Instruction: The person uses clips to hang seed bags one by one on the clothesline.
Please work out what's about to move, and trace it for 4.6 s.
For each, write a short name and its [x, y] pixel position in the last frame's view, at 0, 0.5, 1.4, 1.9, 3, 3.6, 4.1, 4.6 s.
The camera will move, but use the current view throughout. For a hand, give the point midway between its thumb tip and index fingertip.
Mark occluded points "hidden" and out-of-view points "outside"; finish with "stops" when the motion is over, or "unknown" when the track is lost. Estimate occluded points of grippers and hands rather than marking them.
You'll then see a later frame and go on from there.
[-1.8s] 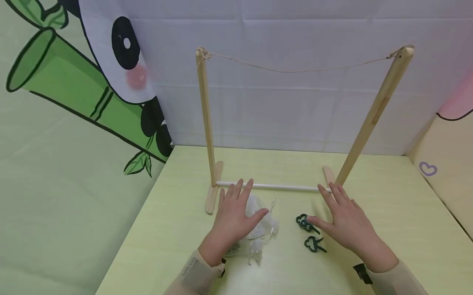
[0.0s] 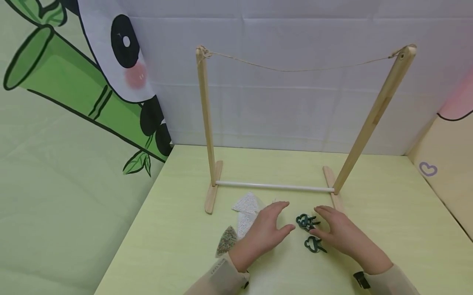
dark green plastic clip: [305, 220] [305, 220] [305, 221] [305, 219] [288, 224] stops
left hand: [285, 213] [290, 218] [289, 217] [286, 215] [285, 223] [284, 225] [280, 224] [278, 223]
right hand: [305, 218] [304, 221] [305, 223] [304, 219] [289, 224] stops

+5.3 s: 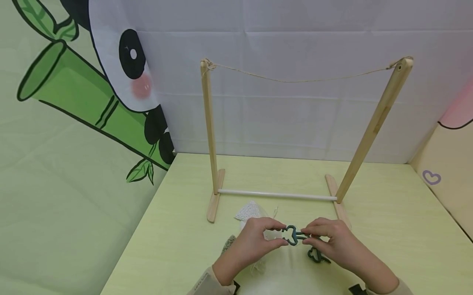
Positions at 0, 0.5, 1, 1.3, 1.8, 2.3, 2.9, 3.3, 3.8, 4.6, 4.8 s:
dark green plastic clip: [293, 235] [293, 235] [295, 235] [296, 235] [296, 237] [297, 234] [307, 219] [317, 204] [327, 186] [347, 140] [350, 132]
clear bag of white seeds: [251, 211] [251, 211] [251, 211] [251, 211] [267, 217] [267, 217] [272, 210] [284, 208] [295, 194] [311, 174] [314, 168]
left hand: [280, 235] [275, 227] [260, 214] [257, 212] [257, 216] [257, 214] [265, 201] [272, 194] [278, 182] [290, 163] [294, 156]
right hand: [295, 238] [296, 236] [297, 236] [297, 237] [297, 239] [298, 237] [310, 223] [321, 210] [330, 191] [350, 144] [357, 138]

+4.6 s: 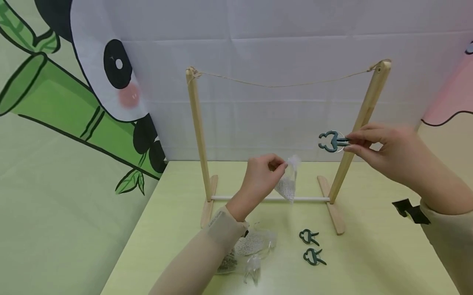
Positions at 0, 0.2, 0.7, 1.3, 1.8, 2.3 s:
dark green plastic clip: [333, 142] [335, 134] [339, 113] [344, 90] [346, 78] [342, 82]
clear bag of white seeds: [288, 180] [292, 174] [300, 156] [308, 142] [309, 131] [313, 122]
left hand: [280, 166] [284, 159] [290, 142] [296, 128] [296, 118] [300, 110]
right hand: [336, 146] [342, 140] [346, 118] [353, 92] [354, 80] [348, 86]

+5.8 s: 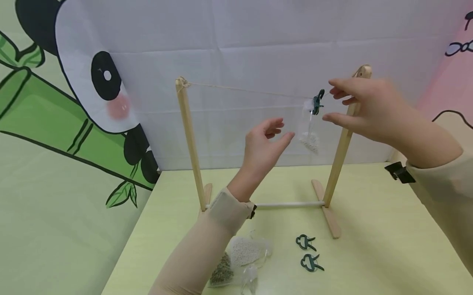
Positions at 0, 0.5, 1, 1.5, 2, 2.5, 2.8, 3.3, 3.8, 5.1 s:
left hand: [283, 127] [272, 136] [268, 146] [259, 161] [252, 172] [249, 182] [247, 188] [247, 196] [250, 204] [271, 213]
right hand: [319, 104] [327, 119] [330, 137] [335, 150] [337, 162] [336, 177] [335, 184] [328, 197] [322, 207] [306, 230]

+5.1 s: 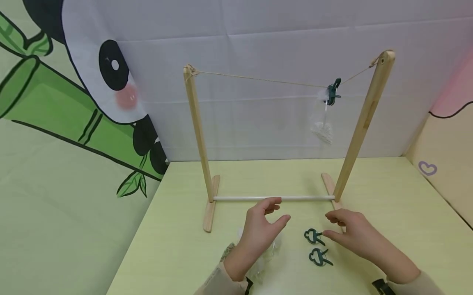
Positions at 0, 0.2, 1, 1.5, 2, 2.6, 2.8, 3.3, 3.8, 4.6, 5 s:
dark green plastic clip: [313, 237] [313, 237] [313, 237] [314, 235] [313, 236] [309, 230] [304, 227] [297, 226] [295, 228] [292, 226] [291, 226]
left hand: [280, 207] [282, 209] [291, 215] [292, 218] [292, 221] [289, 221] [289, 221] [293, 224] [293, 228] [289, 225] [284, 225]
right hand: [315, 225] [313, 229] [309, 237] [310, 238] [311, 238] [307, 233] [303, 232] [296, 231] stops

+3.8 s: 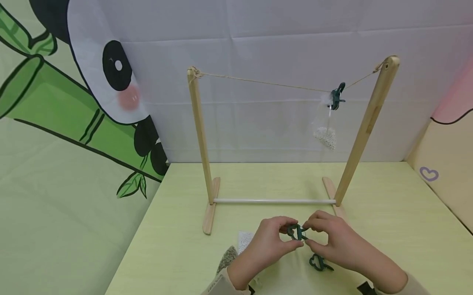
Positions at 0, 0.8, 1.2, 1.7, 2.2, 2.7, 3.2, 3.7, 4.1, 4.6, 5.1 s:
clear bag of white seeds: [245, 241] [245, 241] [245, 241] [245, 241] [245, 241] [245, 241] [245, 241] [245, 241] [265, 248] [264, 247] [262, 242]
left hand: [295, 232] [290, 229] [286, 229] [283, 231] [283, 233] [277, 234] [267, 241] [262, 243] [261, 241] [259, 237] [257, 229]

